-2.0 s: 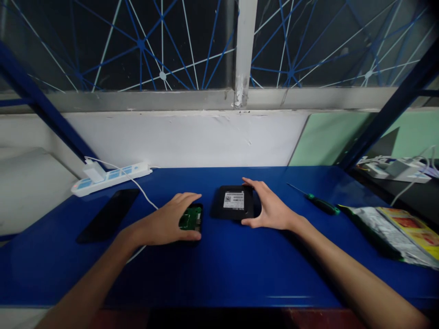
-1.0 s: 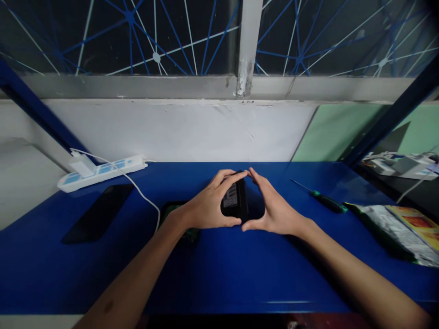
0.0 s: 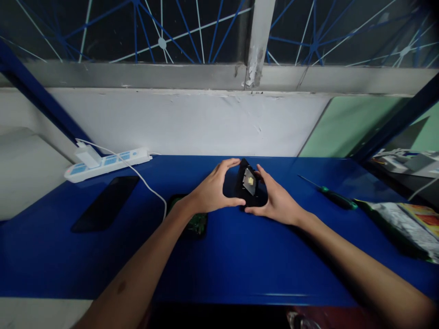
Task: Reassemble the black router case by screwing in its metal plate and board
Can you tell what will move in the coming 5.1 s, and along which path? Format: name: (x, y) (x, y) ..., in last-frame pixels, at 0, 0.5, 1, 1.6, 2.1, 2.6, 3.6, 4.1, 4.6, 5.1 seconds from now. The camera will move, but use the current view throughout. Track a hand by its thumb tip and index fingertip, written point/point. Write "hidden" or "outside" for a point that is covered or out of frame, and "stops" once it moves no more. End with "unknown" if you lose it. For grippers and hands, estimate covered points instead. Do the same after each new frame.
black router cover with metal plate: (248, 185) (247, 184) (248, 183) (245, 195) (225, 164) (253, 217) (254, 223) stops
small purple and red screwdriver: hidden hidden hidden hidden (269, 182) (285, 171) (273, 189) (271, 189) (272, 192) (269, 193)
left hand: (245, 204)/(240, 161) (241, 196)/(238, 170) (239, 195)/(236, 173) (237, 218)/(241, 171) (228, 183)/(211, 151) (250, 247)/(246, 195) (256, 255)/(250, 199) unknown
right hand: (247, 213)/(257, 163) (246, 208)/(257, 165) (247, 205)/(258, 164) (254, 220)/(252, 168) (268, 186)/(267, 178) (279, 168)/(282, 151) (270, 182)/(274, 164) (274, 182)/(275, 167) (272, 180)/(277, 175) (277, 180)/(270, 173)

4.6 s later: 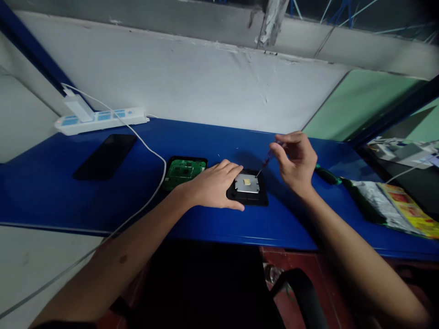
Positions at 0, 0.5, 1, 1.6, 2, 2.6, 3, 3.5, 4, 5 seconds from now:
right hand: (271, 146)/(276, 142) (276, 146)/(270, 139) (279, 146)/(272, 137) (265, 152)/(269, 138) (269, 153)/(270, 142) (273, 151)/(270, 141) (264, 153)/(269, 136) (268, 151)/(269, 138) (273, 150)/(268, 137) (284, 148)/(269, 141)

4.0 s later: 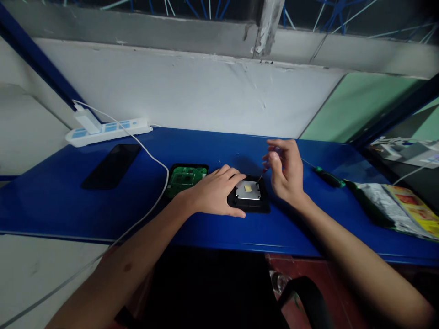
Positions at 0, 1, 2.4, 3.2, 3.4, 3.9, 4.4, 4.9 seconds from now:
small purple and red screwdriver: (266, 167) (269, 168) (268, 165) (267, 166) (267, 166) (268, 167) (268, 162) (259, 160)
left hand: (246, 217)/(248, 177) (245, 217)/(247, 178) (245, 219)/(248, 178) (244, 219)/(247, 178) (245, 219)/(247, 178) (245, 219)/(248, 178) (244, 221)/(248, 179) (248, 204)/(243, 174)
right hand: (272, 155)/(267, 143) (283, 153)/(267, 146) (277, 151)/(279, 137) (273, 153)/(273, 140) (269, 154)/(271, 145) (270, 154)/(267, 141) (283, 150)/(279, 137) (268, 153)/(266, 145)

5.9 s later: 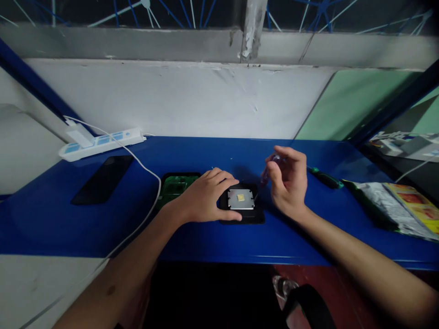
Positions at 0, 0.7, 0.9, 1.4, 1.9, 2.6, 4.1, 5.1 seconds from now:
small purple and red screwdriver: (266, 174) (262, 181) (258, 179) (259, 183) (258, 182) (260, 187) stops
left hand: (240, 218)/(240, 184) (238, 236)/(242, 187) stops
right hand: (268, 167)/(275, 150) (260, 177)/(263, 163) (266, 176)/(262, 164) (259, 177)/(259, 167) (259, 177)/(257, 164) (256, 182)/(256, 172) (253, 184)/(254, 169) (268, 179)/(258, 167)

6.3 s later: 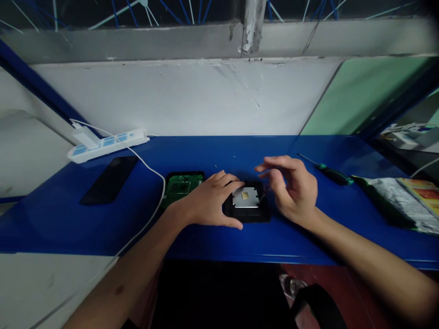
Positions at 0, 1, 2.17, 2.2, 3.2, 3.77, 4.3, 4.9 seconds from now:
small purple and red screwdriver: (268, 186) (265, 186) (265, 185) (265, 185) (268, 186) (268, 182) (260, 166) (260, 163)
left hand: (243, 231)/(247, 187) (242, 230)/(247, 185) (243, 231)/(246, 187) (243, 231)/(247, 186) (243, 231)/(246, 187) (242, 231)/(247, 186) (238, 189)/(238, 179) (238, 189)/(241, 176)
right hand: (273, 174)/(265, 161) (260, 179)/(258, 168) (265, 176)/(261, 163) (264, 176)/(261, 163) (277, 177)/(266, 168) (271, 171)/(270, 157) (267, 161)/(271, 154) (271, 157)/(275, 151)

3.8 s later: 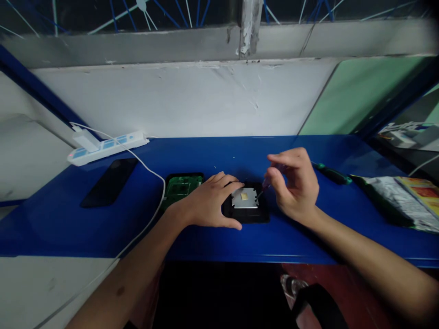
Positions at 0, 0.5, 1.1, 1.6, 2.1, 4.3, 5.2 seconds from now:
black router cover with metal plate: (245, 201) (245, 203) (245, 203) (245, 202) (251, 209) (257, 209) (257, 208)
small purple and red screwdriver: (267, 183) (259, 167) (258, 163) (265, 174) (258, 181) (245, 189) (245, 185)
left hand: (242, 232)/(246, 187) (237, 190)/(237, 180) (238, 190)/(240, 177) (240, 221)/(235, 186) (248, 241)/(240, 193) (254, 238)/(252, 191) (255, 242)/(249, 195)
right hand: (269, 171)/(268, 158) (266, 162)/(269, 154) (269, 157)/(273, 152) (265, 165)/(273, 148) (258, 176)/(264, 157) (244, 195)/(243, 183) (245, 187)/(247, 172)

